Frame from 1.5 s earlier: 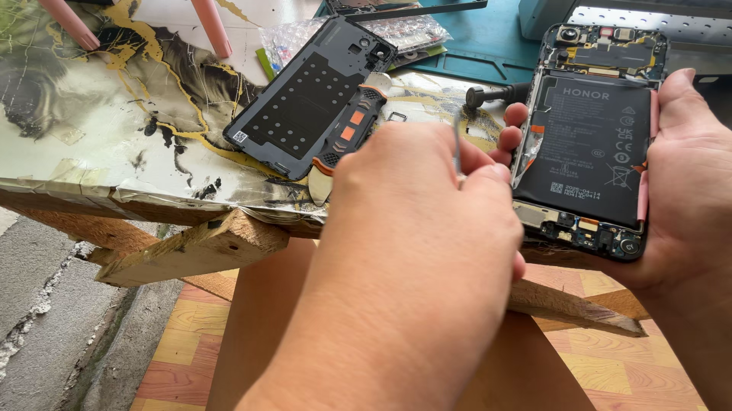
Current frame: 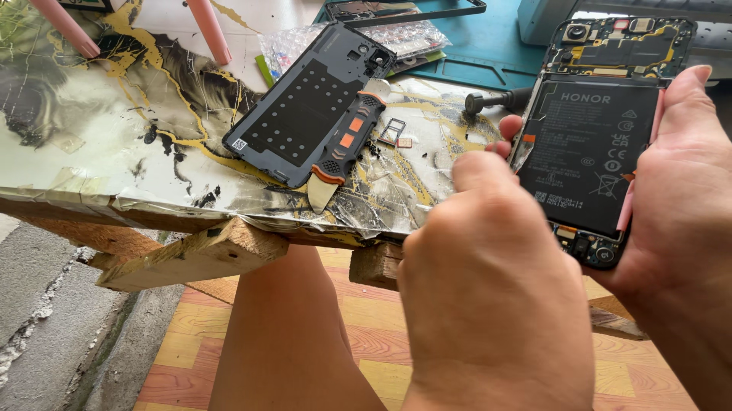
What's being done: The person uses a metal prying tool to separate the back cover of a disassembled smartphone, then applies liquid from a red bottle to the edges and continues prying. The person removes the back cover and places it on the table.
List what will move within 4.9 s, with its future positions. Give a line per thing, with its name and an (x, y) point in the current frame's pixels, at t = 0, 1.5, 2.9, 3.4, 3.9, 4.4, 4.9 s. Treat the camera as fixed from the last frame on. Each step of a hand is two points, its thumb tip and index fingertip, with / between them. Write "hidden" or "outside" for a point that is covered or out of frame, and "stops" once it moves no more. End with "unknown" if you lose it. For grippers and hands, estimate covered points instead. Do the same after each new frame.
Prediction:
opened Honor smartphone with exposed battery: (597, 139) (594, 142) (588, 138) (573, 137) (570, 132) (587, 123) (586, 107)
thin T-shaped metal prying tool: hidden (446, 184) hidden hidden (427, 183) (478, 144) (476, 146)
left hand: (510, 173)/(502, 186) (476, 172)/(495, 212) (520, 135)/(505, 190) (504, 185)/(497, 186) (467, 157)/(481, 197) (534, 120)/(560, 193) (532, 128)/(535, 186)
right hand: (692, 72)/(539, 107) (700, 88)/(563, 85) (698, 52)/(549, 99) (566, 110)/(542, 111) (534, 162)/(535, 113) (569, 144)/(541, 114) (553, 162)/(533, 120)

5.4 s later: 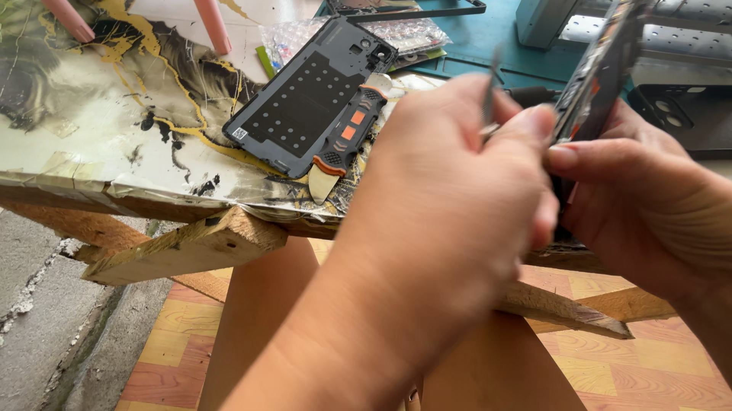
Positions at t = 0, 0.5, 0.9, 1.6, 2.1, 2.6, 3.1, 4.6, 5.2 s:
opened Honor smartphone with exposed battery: (590, 97) (593, 72) (602, 64) (612, 69) (605, 101) (590, 110) (581, 104) (562, 113) (565, 107)
thin T-shaped metal prying tool: (488, 128) (498, 105) (507, 87) (549, 81) (558, 128) (509, 166) (468, 189) (442, 245) (458, 183)
black and orange opener tool: (351, 130) (351, 130) (351, 130) (351, 130) (351, 130) (389, 104) hidden hidden (485, 87)
dark grey phone back cover: (308, 98) (308, 98) (308, 98) (308, 98) (308, 98) (316, 80) (317, 100) stops
left hand: (544, 111)/(538, 164) (544, 94)/(523, 131) (548, 77)/(520, 126) (575, 100)/(536, 139) (597, 133)/(603, 176) (355, 134)/(345, 106) (484, 33)/(470, 39) outside/(489, 20) (496, 44)/(449, 53)
right hand: (556, 151)/(522, 114) (576, 95)/(535, 111) (565, 131)/(524, 128) (588, 108)/(555, 107) (582, 146)/(585, 93) (535, 159)/(574, 54) (505, 184)/(630, 32) (484, 184)/(649, 46) (513, 172)/(638, 46)

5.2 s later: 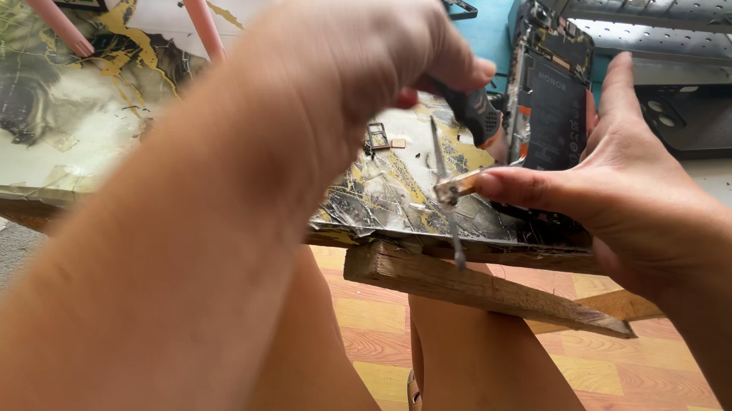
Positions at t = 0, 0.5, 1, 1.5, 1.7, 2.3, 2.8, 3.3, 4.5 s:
thin T-shaped metal prying tool: (450, 191) (475, 177) (456, 142) (442, 146) (437, 172) (359, 87) (429, 145) (444, 124) (437, 110)
black and orange opener tool: (463, 103) (465, 114) (502, 62) (548, 89) (548, 92) (554, 102) (560, 104) (566, 116) (561, 111)
left hand: (475, 62)/(433, 70) (463, 86)/(441, 113) (513, 132)/(498, 134) (477, 131)/(490, 158) (463, 143)/(482, 155) (416, 73)/(424, 83) (458, 141)/(455, 162) (465, 142)/(460, 158) (459, 129)/(454, 139)
right hand: (499, 180)/(617, 57) (514, 178)/(567, 62) (508, 162)/(550, 91) (562, 121)/(559, 97) (550, 145)/(531, 95) (523, 178)/(517, 93) (514, 177)/(522, 108) (519, 169)/(530, 110) (511, 158)/(557, 93)

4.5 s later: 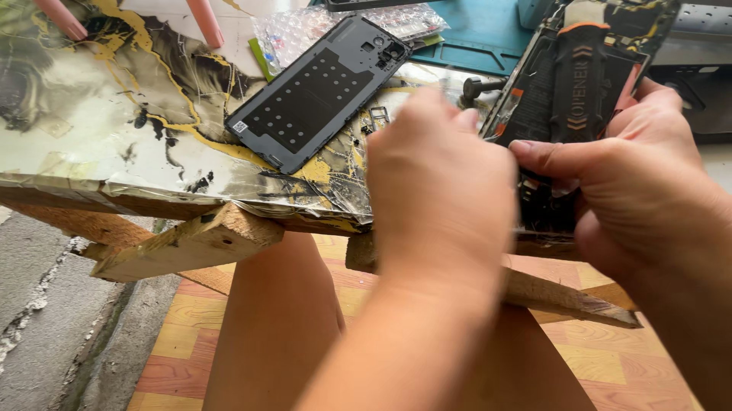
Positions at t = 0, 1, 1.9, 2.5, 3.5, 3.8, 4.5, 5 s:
opened Honor smartphone with exposed battery: (568, 103) (578, 95) (588, 89) (579, 55) (653, 36) (654, 36) (608, 58) (581, 72)
thin T-shaped metal prying tool: (444, 91) (430, 119) (462, 108) (484, 42) (589, 49) (557, 90) (486, 50) (443, 26)
black and orange opener tool: (578, 91) (607, 86) (611, 97) (597, 54) (648, 77) (658, 61) (616, 77) (613, 86)
left hand: (468, 112)/(461, 123) (469, 106)/(487, 121) (512, 86)/(524, 115) (527, 70)/(524, 104) (626, 74)/(597, 128) (612, 80)/(610, 131) (560, 55)/(509, 77) (449, 8)/(439, 30)
right hand: (521, 143)/(572, 73) (569, 128)/(556, 72) (601, 58)/(537, 69) (574, 111)/(517, 102) (591, 134)/(575, 41) (586, 123)/(615, 23) (559, 140)/(643, 39) (579, 88)/(546, 104)

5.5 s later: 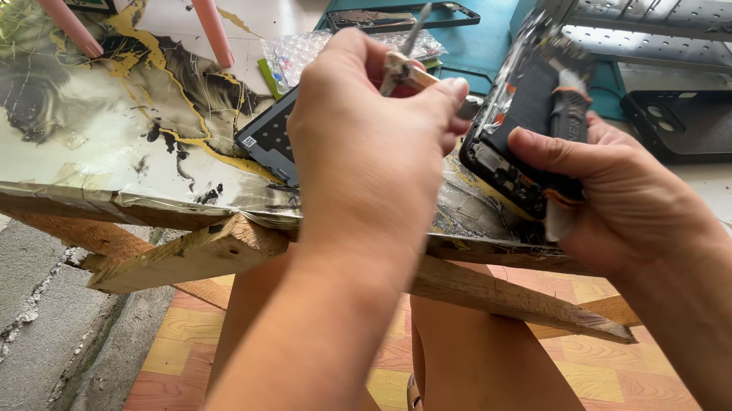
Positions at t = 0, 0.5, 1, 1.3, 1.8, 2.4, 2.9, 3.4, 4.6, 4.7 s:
opened Honor smartphone with exposed battery: (528, 120) (548, 103) (567, 97) (572, 103) (555, 114) (564, 105) (568, 98) (556, 109) (557, 107) (543, 108)
thin T-shaped metal prying tool: (400, 71) (439, 94) (505, 90) (516, 92) (433, 86) (434, 110) (437, 114) (439, 117) (444, 89) (430, 104)
black and orange opener tool: (568, 143) (565, 143) (574, 130) (580, 133) (571, 147) (584, 146) (586, 141) (581, 149) (566, 151) (566, 148)
left hand: (460, 71)/(427, 78) (469, 89)/(437, 96) (483, 120)/(482, 101) (494, 120)/(492, 106) (463, 106)/(432, 117) (480, 94)/(454, 122) (479, 86)/(474, 92) (481, 94)/(475, 136) (468, 92)/(457, 121) (459, 95)/(457, 140)
right hand: (522, 132)/(503, 110) (510, 140)/(526, 91) (527, 109)/(568, 73) (526, 115)/(572, 74) (526, 118)/(562, 80) (549, 106)/(555, 81) (556, 101)/(565, 63) (591, 64)/(559, 81) (565, 77)/(572, 81) (562, 76)/(560, 82)

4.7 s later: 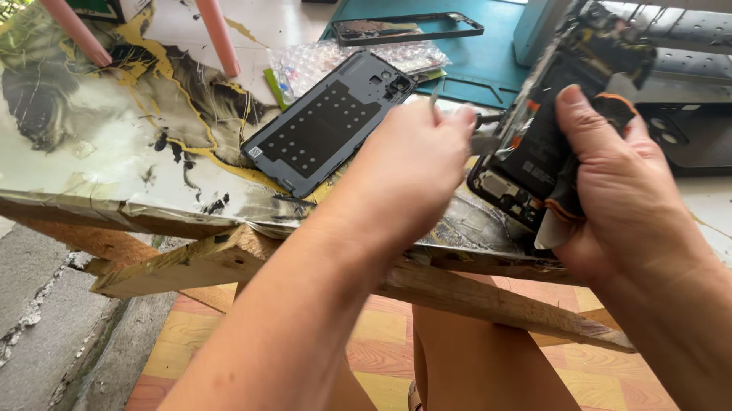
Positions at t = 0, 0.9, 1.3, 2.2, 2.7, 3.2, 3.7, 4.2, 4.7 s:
opened Honor smartphone with exposed battery: (555, 120) outside (379, 58) outside outside outside outside (520, 114) (560, 160)
thin T-shaped metal prying tool: (440, 114) (366, 118) (322, 151) (261, 121) (273, 116) (280, 110) (346, 56) (451, 126) (444, 152)
black and orange opener tool: (578, 160) (507, 50) (423, 85) (333, 19) (351, 11) outside outside (537, 149) (631, 218)
red Fuji fluid bottle: hidden outside outside outside outside outside outside (642, 19) outside
left hand: (471, 106)/(467, 150) (420, 76)/(430, 64) (359, 131)/(362, 110) (269, 59)/(284, 58) (282, 53)/(296, 61) (300, 54)/(307, 49) (395, 11)/(408, 5) (494, 123)/(488, 141) (535, 36)/(405, 23)
right hand: (575, 89)/(572, 94) outside outside outside outside outside outside outside outside

